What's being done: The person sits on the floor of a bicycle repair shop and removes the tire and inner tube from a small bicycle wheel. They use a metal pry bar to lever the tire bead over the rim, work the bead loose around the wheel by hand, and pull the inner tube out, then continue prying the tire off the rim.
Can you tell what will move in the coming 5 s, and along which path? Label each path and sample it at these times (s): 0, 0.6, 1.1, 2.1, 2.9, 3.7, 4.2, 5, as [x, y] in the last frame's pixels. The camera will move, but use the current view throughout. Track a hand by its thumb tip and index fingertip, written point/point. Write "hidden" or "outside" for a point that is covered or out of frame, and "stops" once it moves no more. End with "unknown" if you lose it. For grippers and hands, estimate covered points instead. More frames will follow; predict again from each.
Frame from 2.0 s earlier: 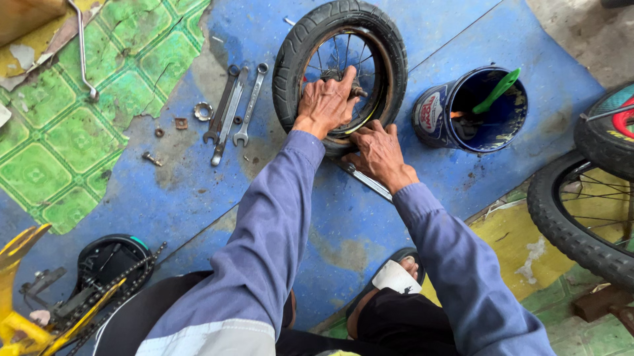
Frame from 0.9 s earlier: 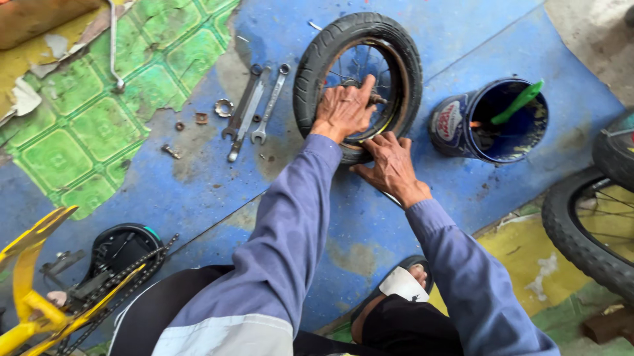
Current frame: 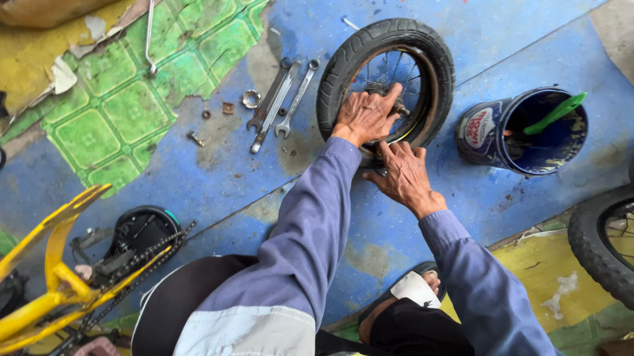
small bicycle wheel with black tire: [385, 93] [385, 94] [385, 98] [386, 97] [382, 97] [377, 100] stops
left hand: [400, 114]/[401, 81] [404, 114]/[405, 77] [397, 118]/[397, 93] [399, 121]/[398, 91] [395, 123]/[395, 95] [387, 125]/[388, 93] [386, 132]/[386, 103] [382, 126]/[384, 94]
right hand: [366, 177]/[379, 151] [364, 172]/[377, 154] [367, 176]/[378, 150] [381, 160]/[385, 154] [374, 165]/[381, 144] [368, 178]/[373, 154] [375, 163]/[377, 151] [378, 177]/[371, 138]

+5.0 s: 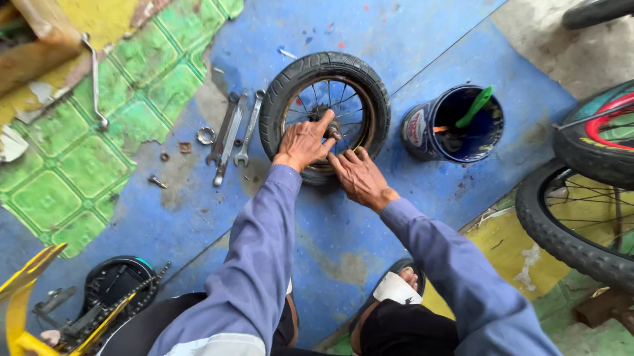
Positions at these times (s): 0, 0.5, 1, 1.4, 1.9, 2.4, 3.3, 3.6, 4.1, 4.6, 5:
small bicycle wheel with black tire: [325, 119] [341, 132] [315, 172] [308, 184] [315, 128] [317, 148] [321, 158] stops
left hand: [337, 140]/[333, 111] [314, 155]/[314, 116] [315, 161]/[307, 143] [310, 156]/[288, 148] [315, 187]/[306, 151] [289, 198]/[297, 189] [293, 206]/[289, 204] [294, 209]/[295, 202] [315, 185]/[324, 152] [327, 178]/[327, 156] [326, 177]/[329, 160]
right hand: [341, 188]/[327, 153] [351, 138]/[332, 105] [353, 167]/[344, 122] [342, 150]/[343, 128] [351, 178]/[343, 148] [319, 218]/[323, 196] [309, 202]/[316, 200] [313, 199]/[319, 200] [313, 190]/[318, 188] [310, 199]/[317, 195] [307, 197]/[312, 194]

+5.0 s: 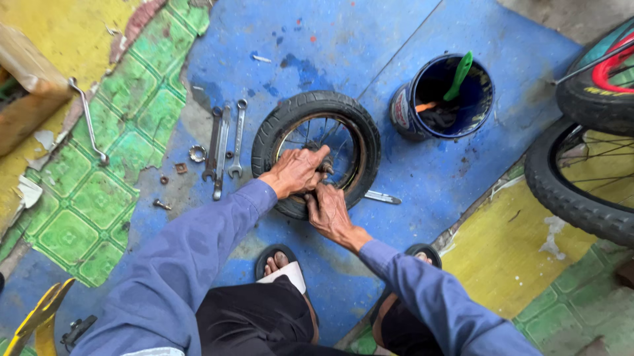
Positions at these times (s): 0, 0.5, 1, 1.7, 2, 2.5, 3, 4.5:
small bicycle wheel with black tire: [316, 155] [317, 155] [303, 151] [303, 153] [304, 151] [302, 151] stops
left hand: [324, 173]/[323, 156] [321, 175]/[326, 156] [319, 171]/[315, 148] [312, 175]/[313, 152] [315, 173]/[314, 150] [315, 175]/[316, 145] [314, 175]/[314, 146] [319, 168]/[306, 149]
right hand: [308, 196]/[313, 193] [310, 195]/[313, 192] [312, 198]/[312, 192] [313, 201]/[312, 194] [314, 196]/[314, 193] [315, 196]/[311, 191] [315, 198]/[312, 190] [329, 187]/[329, 178]

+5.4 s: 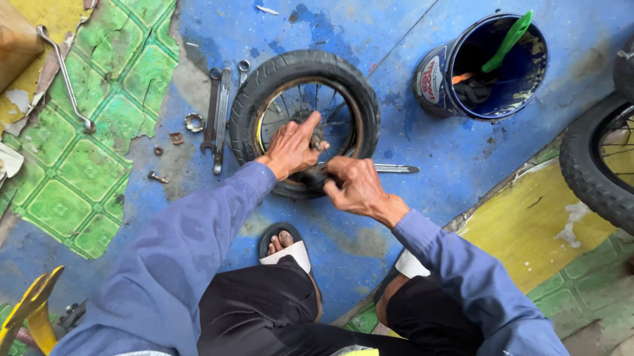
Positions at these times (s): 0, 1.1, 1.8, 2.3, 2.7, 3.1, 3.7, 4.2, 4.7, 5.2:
small bicycle wheel with black tire: [304, 125] [312, 117] [320, 121] [319, 112] [321, 108] [314, 122] [308, 144] [315, 127] [310, 134] [302, 148]
black rubber inner tube: [317, 178] [331, 156] [324, 161] [348, 132] [347, 142] [350, 159] [324, 176] [347, 158] [327, 169] [314, 193]
left hand: [326, 145]/[316, 115] [323, 141]/[319, 111] [321, 141]/[328, 121] [327, 133]/[318, 99] [284, 113]/[281, 73] [282, 94]/[271, 75] [282, 98]/[292, 71] [293, 98]/[286, 60] [286, 86]/[276, 86] [277, 96]/[280, 86]
right hand: [332, 178]/[333, 172] [340, 151]/[338, 147] [324, 257]/[328, 251] [374, 179]/[386, 172] [304, 81]/[332, 44] [329, 82]/[325, 70] [337, 138]/[323, 133] [373, 110]/[369, 109] [321, 104]/[328, 104] [313, 144]/[315, 139]

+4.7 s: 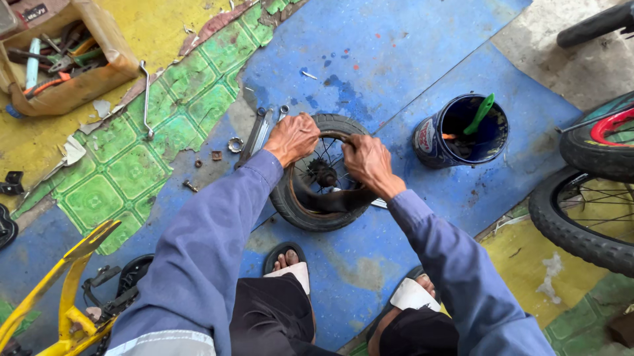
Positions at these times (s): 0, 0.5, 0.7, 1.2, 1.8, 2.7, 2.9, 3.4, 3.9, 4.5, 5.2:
small bicycle wheel with black tire: [325, 172] [316, 183] [315, 183] [319, 173] [320, 185] [315, 183] [316, 183] [320, 185] stops
black rubber inner tube: [339, 196] [327, 212] [333, 208] [344, 189] [328, 206] [340, 199] [339, 199] [341, 203] [352, 199] [347, 194] [344, 204]
left hand: [312, 131]/[303, 131] [303, 138]/[307, 131] [306, 133]/[310, 124] [305, 144]/[315, 112] [311, 143]/[306, 134] [306, 154]/[298, 121] [306, 155]/[297, 125] [311, 157]/[308, 123] [302, 162]/[305, 127] [300, 155]/[302, 127] [301, 147]/[304, 129]
right hand: [341, 142]/[346, 144] [332, 171]/[332, 169] [336, 173]/[331, 175] [360, 151]/[359, 146] [315, 160]/[322, 159] [367, 183]/[366, 182] [372, 188]/[374, 190] [379, 209]/[387, 213] [392, 182]/[397, 186] [385, 200]/[378, 194] [386, 222]/[376, 212]

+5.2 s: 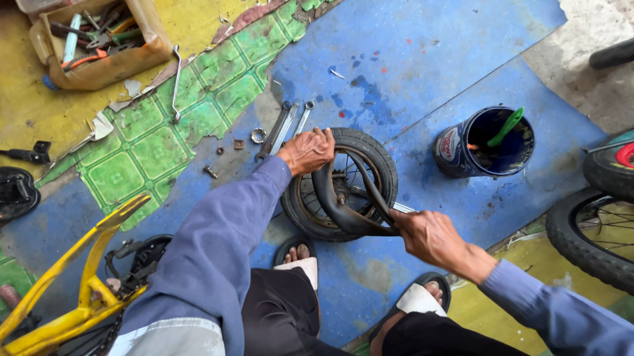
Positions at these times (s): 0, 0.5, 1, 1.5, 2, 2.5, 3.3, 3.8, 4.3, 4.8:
small bicycle wheel with black tire: [339, 185] [346, 175] [345, 179] [345, 177] [353, 170] [349, 168] [335, 144] [325, 153] stops
black rubber inner tube: [355, 206] [369, 192] [361, 197] [366, 185] [383, 92] [169, 74] stops
flat metal pry bar: [400, 208] [400, 208] [400, 208] [400, 208] [400, 208] [400, 208] [445, 206] [436, 200] [425, 193] [370, 185]
left hand: [320, 145]/[326, 126] [326, 145]/[321, 136] [321, 149]/[318, 144] [316, 140]/[312, 136] [340, 145]/[307, 121] [326, 160]/[308, 152] [320, 131]/[310, 119] [300, 155]/[279, 129] [333, 194]/[322, 194] [333, 195]/[323, 191]
right hand: [401, 226]/[391, 215] [350, 147]/[356, 132] [347, 153]/[340, 147] [386, 159]/[377, 156] [366, 68]/[373, 66] [396, 181]/[403, 182] [461, 228]/[460, 226] [480, 149]/[480, 141] [435, 214]/[435, 201] [384, 199]/[391, 198]

